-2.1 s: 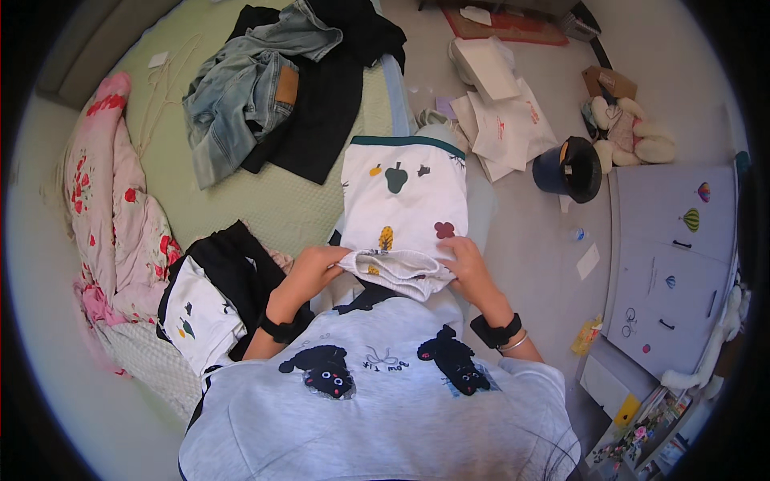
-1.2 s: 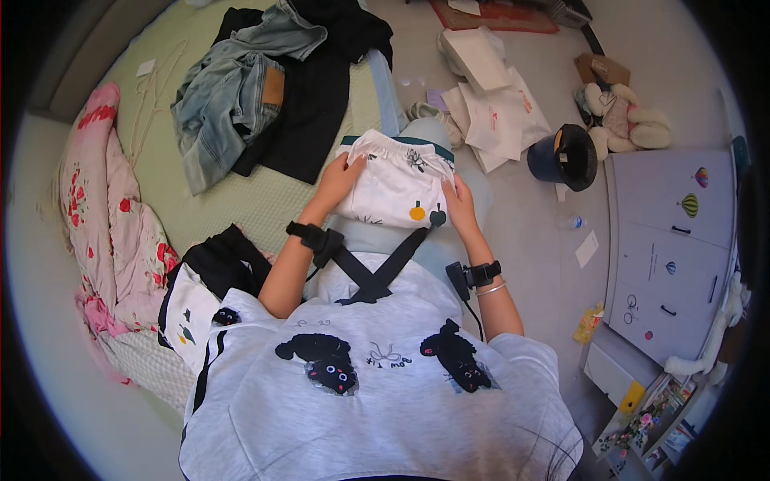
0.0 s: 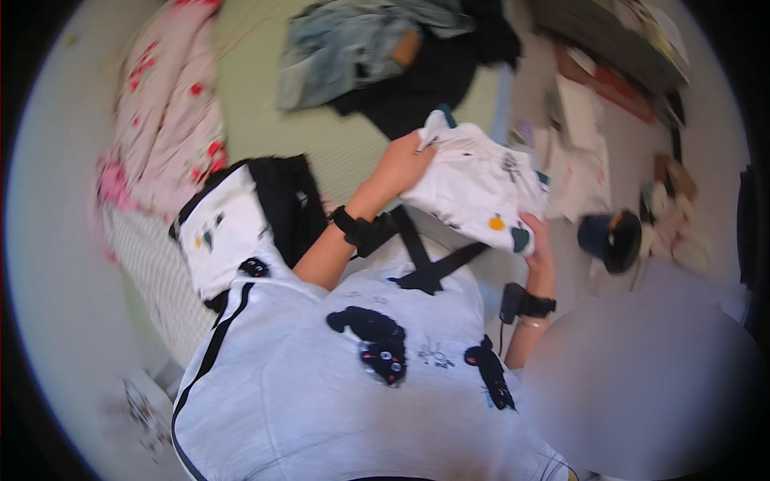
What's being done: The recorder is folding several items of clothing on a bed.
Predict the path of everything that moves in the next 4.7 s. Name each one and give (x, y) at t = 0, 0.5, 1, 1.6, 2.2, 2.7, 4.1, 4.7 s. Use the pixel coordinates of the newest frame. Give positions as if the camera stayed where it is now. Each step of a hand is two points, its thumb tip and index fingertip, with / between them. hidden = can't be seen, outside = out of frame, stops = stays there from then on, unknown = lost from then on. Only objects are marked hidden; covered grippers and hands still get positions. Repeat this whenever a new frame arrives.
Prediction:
white fruit-print clothing with green trim: (476, 184) (196, 242) (205, 251) (208, 243) (208, 243) (208, 243) (208, 243) hidden
light blue jeans: (359, 51) (359, 51) (359, 51) (359, 51) (352, 28) outside (466, 122) hidden
left hand: (432, 148)/(426, 137) (160, 249)/(151, 239) (201, 245)/(179, 226) (322, 158)/(307, 130) (373, 56)/(368, 37) outside (459, 144)/(460, 127) unknown
right hand: (520, 213)/(519, 199) (261, 214)/(252, 181) (255, 234)/(229, 213) (402, 147)/(395, 139) (435, 143)/(429, 133) (426, 137)/(427, 122) (560, 201)/(556, 187) unknown

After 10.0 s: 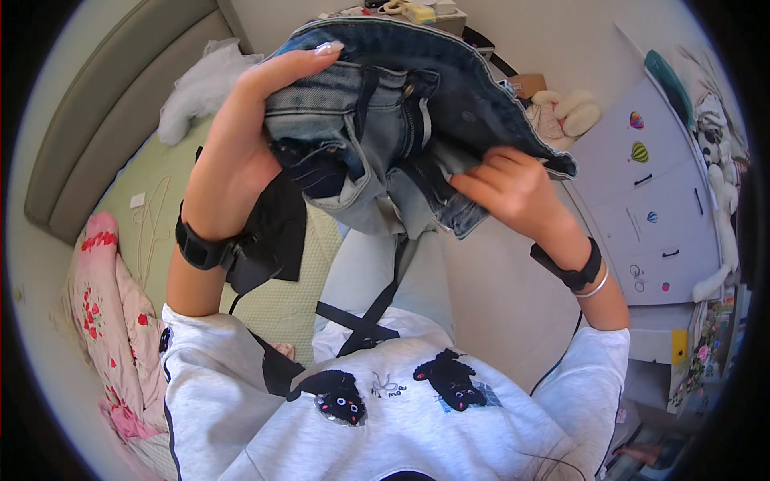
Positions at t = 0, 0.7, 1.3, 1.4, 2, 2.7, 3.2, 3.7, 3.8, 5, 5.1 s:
light blue jeans: (391, 144) (301, 263) (326, 276) (328, 275) (322, 266) (325, 267) (325, 262) stops
left hand: (309, 51)/(333, 48) (243, 256)/(243, 251) (313, 262)/(299, 255) (314, 266)/(301, 261) (326, 265)/(326, 268) (335, 265)/(335, 264) (342, 280)/(341, 263) (334, 266)/(332, 255) stops
right hand: (477, 190)/(465, 182) (367, 241)/(346, 245) (379, 283)/(363, 283) (378, 285)/(364, 285) (358, 277)/(352, 266) (358, 276)/(351, 266) (351, 275)/(348, 259) (345, 268)/(345, 254) (345, 267)/(346, 254) (345, 258)/(344, 253) (349, 257)/(346, 252)

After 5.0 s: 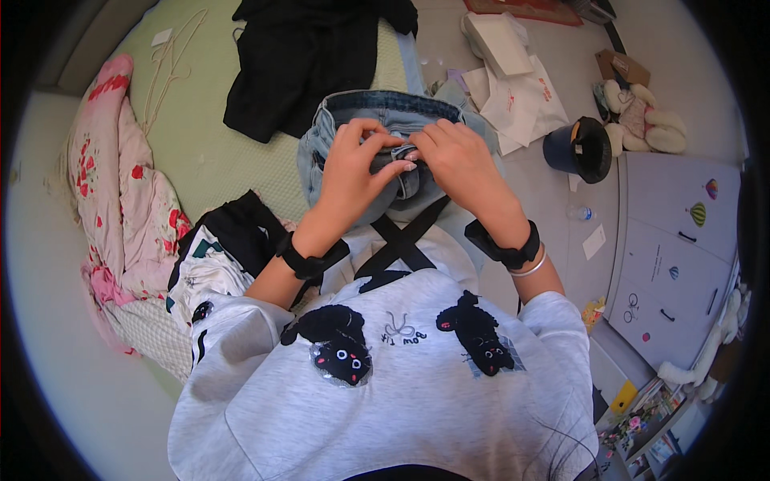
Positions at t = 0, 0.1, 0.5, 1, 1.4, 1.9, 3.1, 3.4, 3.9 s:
light blue jeans: (395, 150) (394, 150) (394, 149) (391, 149) (391, 144) (393, 143) (392, 166) (389, 148) (662, 108)
left hand: (401, 165)/(395, 141) (401, 162)/(396, 140) (396, 163)/(392, 153) (393, 153)/(395, 152) (390, 151)/(393, 149) (409, 166)/(406, 166) (336, 160)/(338, 107) (316, 122)/(315, 108) unknown
right hand: (420, 155)/(421, 147) (423, 155)/(423, 147) (422, 167)/(419, 156) (420, 164)/(414, 153) (419, 167)/(418, 154) (419, 168)/(418, 156) (467, 187)/(453, 135) (496, 118)/(497, 106) unknown

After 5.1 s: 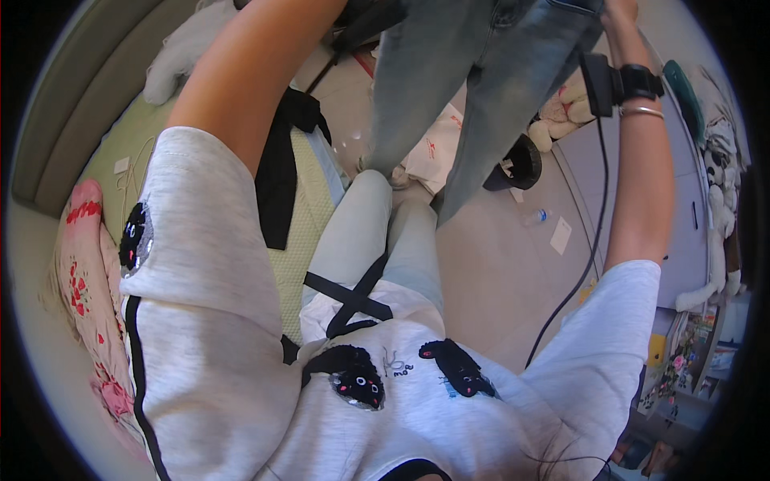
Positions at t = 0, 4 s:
light blue jeans: (469, 72) (521, 135)
left hand: outside (459, 190)/(479, 201)

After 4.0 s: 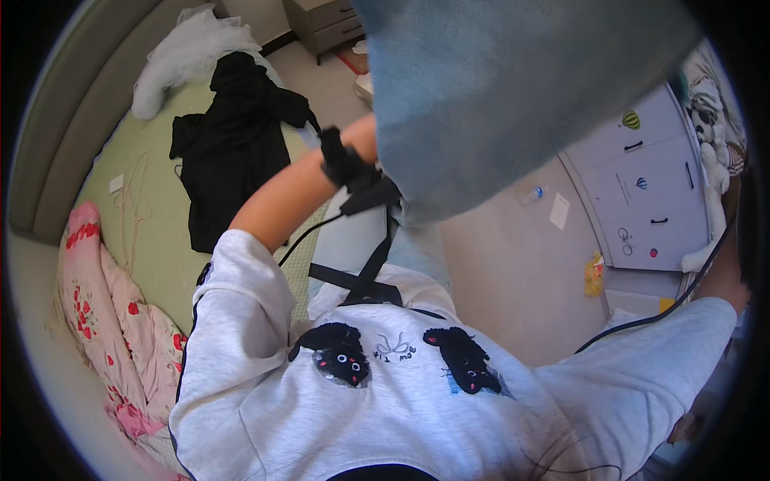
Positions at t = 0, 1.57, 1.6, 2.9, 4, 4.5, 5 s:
light blue jeans: (505, 96) (433, 265) (433, 264) (433, 267) (433, 261) (431, 254) (334, 166)
left hand: (453, 156)/(473, 166) (406, 364)/(414, 361) (408, 363)/(416, 361) (405, 166)/(404, 174) (405, 190)/(404, 199) (411, 190)/(410, 184) (178, 180)/(171, 179)

